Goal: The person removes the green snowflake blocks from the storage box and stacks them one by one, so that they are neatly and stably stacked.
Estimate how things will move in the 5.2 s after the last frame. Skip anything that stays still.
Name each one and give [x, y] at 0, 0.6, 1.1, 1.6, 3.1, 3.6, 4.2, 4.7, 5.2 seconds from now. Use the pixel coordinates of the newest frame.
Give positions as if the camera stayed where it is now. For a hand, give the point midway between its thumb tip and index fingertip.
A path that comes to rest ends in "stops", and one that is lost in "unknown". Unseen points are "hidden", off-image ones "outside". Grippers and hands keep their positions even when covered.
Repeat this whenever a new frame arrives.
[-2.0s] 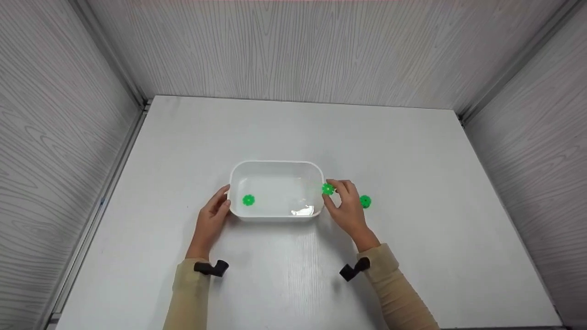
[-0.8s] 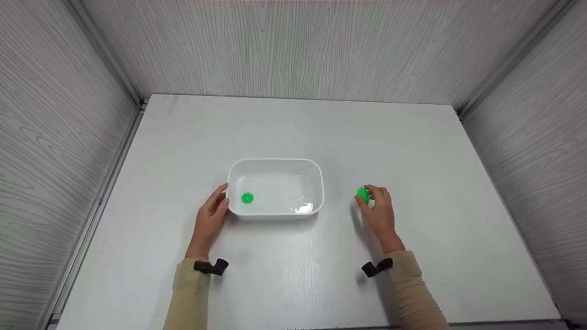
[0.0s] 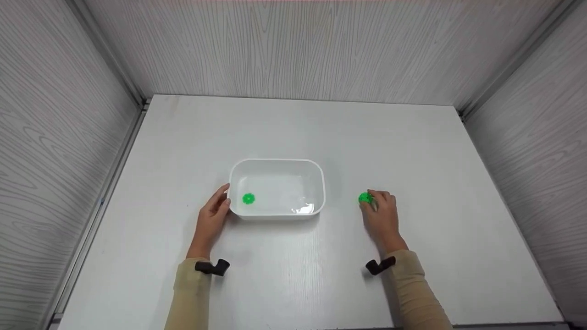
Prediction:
right hand: [360, 192] [360, 191] [357, 185] [338, 182] [268, 182] [250, 180] [244, 190] [243, 194] [246, 195]

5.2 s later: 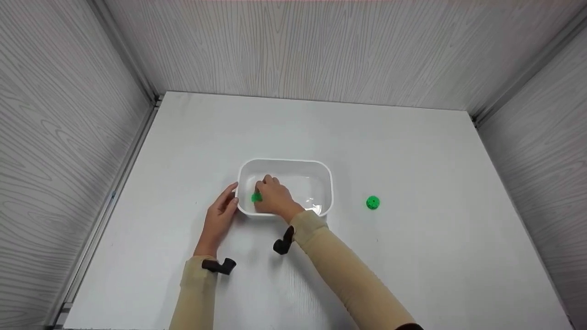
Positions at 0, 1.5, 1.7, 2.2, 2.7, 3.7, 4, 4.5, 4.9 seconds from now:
green snowflake block: [257, 197] [261, 196] [262, 194] [273, 185] [290, 181] [337, 187] [354, 190] [374, 195] [374, 199]
right hand: [254, 194] [258, 189] [261, 185] [272, 177] [289, 173] [338, 181] [354, 183] [373, 190] [375, 193]

